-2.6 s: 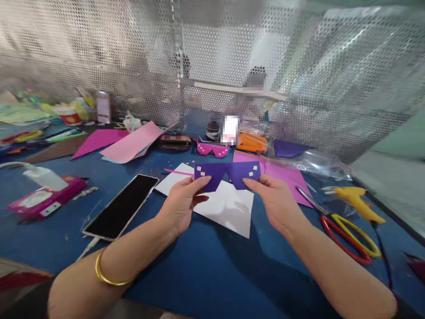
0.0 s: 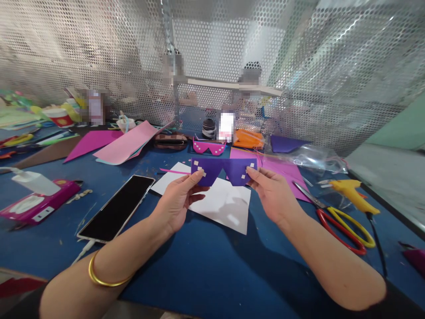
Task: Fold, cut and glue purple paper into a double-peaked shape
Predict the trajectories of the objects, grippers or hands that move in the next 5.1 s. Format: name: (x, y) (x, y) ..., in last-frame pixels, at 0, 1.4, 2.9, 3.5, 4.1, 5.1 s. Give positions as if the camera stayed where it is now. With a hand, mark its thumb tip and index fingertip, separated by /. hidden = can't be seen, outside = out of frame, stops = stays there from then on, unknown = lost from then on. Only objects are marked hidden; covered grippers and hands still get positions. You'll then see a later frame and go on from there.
purple paper glasses with white dots: (224, 170) (224, 164) (214, 161) (209, 155) (208, 150) (206, 151)
left hand: (207, 172)/(204, 175) (196, 164)/(198, 175) (212, 156)/(207, 156) (208, 150)/(205, 146) (208, 143)/(206, 139) (195, 148)/(193, 144)
right hand: (245, 166)/(244, 171) (246, 169)/(248, 174) (240, 169)/(239, 165) (228, 182)/(228, 177) stops

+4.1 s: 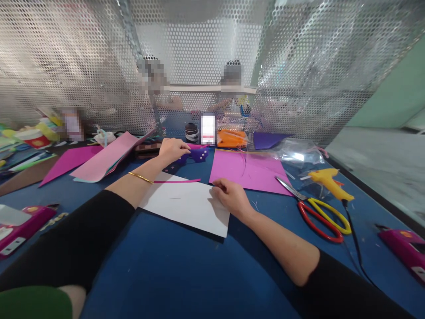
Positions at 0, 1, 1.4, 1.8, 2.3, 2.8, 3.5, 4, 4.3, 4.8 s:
purple paper glasses with white dots: (191, 156) (190, 157) (189, 155) (191, 154) (196, 149) (198, 149) (197, 149) (192, 147) (191, 146) (189, 152)
left hand: (190, 149)/(188, 145) (177, 156)/(175, 151) (174, 153)/(172, 147) (184, 151)/(183, 142) (195, 150)/(195, 143) (198, 151)/(198, 144) (196, 150)/(195, 145) (190, 148)/(187, 143) (190, 147)/(187, 143) (191, 150)/(188, 146)

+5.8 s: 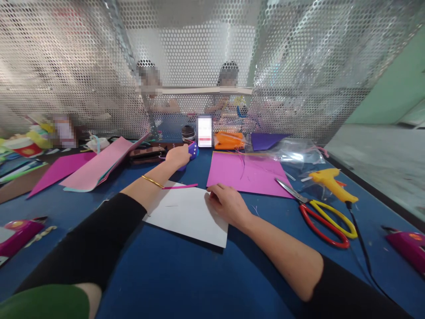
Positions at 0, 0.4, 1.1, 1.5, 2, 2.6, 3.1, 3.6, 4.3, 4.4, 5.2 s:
purple paper glasses with white dots: (191, 152) (187, 153) (180, 154) (181, 154) (179, 155) (174, 157) stops
thin magenta paper strip: (178, 186) (178, 186) (178, 186) (178, 186) (178, 186) (178, 186) (179, 195) (191, 196) (211, 208) (212, 196) (174, 187)
right hand: (206, 198)/(207, 192) (207, 198)/(207, 193) (206, 200)/(207, 194) (205, 201)/(207, 193) (209, 195)/(210, 186) (237, 209)/(239, 204) (239, 214)/(235, 215) (238, 213)/(235, 210) (247, 201)/(244, 206) (251, 197)/(249, 196) (256, 195)/(257, 185)

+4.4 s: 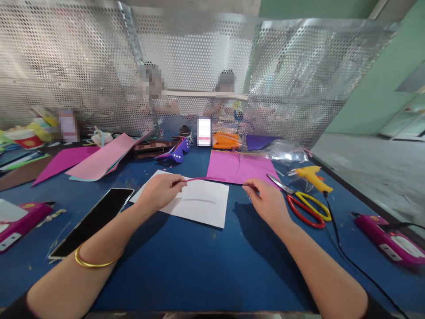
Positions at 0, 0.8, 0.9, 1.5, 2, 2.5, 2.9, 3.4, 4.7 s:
thin magenta paper strip: (212, 180) (178, 176) (179, 176) (179, 176) (172, 176) (162, 179) stops
stack of multicolored paper sheets: (242, 168) (240, 167) (239, 166) (239, 163) (240, 166) (242, 166) (238, 164) (233, 166) (266, 115)
left hand: (183, 183)/(185, 187) (173, 185)/(170, 178) (174, 185)/(171, 179) (175, 186)/(171, 180) (189, 177)/(189, 174) (213, 168)/(209, 169) (211, 162)/(209, 164) (206, 156)/(206, 159) (219, 148)/(218, 147)
right hand: (246, 186)/(243, 186) (249, 188)/(251, 179) (251, 186)/(253, 178) (259, 176)/(264, 170) (251, 182)/(253, 175) unknown

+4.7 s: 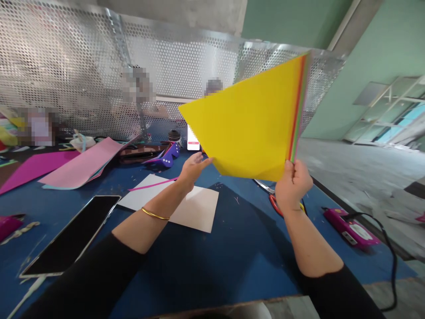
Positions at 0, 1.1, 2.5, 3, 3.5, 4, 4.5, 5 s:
stack of multicolored paper sheets: (249, 124) (236, 141) (233, 156) (234, 158) (233, 158) (233, 157) (234, 160) (237, 158)
yellow paper sheet: (247, 124) (235, 141) (231, 155) stops
left hand: (208, 153)/(207, 152) (211, 160)/(211, 158) (206, 159)/(207, 160) (205, 159)/(206, 160) (203, 158)/(204, 158) (204, 158)/(204, 159) (203, 157)/(203, 157) (198, 153)/(196, 154)
right hand: (287, 161)/(281, 167) (256, 166)/(256, 162) (268, 162)/(252, 162) (268, 162)/(252, 163) (263, 165)/(252, 162) (259, 167)/(253, 163) (255, 171)/(252, 167) (255, 171)/(254, 163)

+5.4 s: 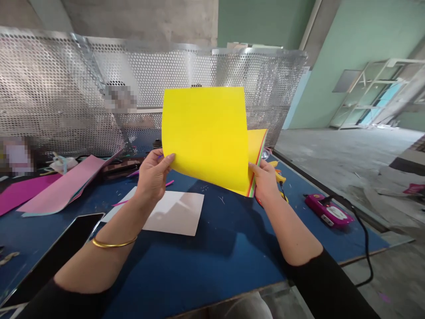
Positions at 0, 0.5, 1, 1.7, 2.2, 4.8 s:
stack of multicolored paper sheets: (255, 152) (236, 157) (235, 159) (244, 162) (245, 135) (213, 170)
yellow paper sheet: (206, 136) (141, 183) (137, 187) (117, 104) hidden hidden
left hand: (174, 153)/(170, 151) (157, 166)/(158, 175) (138, 164)/(146, 159) (157, 170)/(154, 168) unknown
right hand: (245, 163)/(246, 157) (250, 161)/(252, 156) (250, 161)/(252, 156) (248, 163)/(251, 160) (258, 156)/(261, 151) (216, 186)/(217, 177)

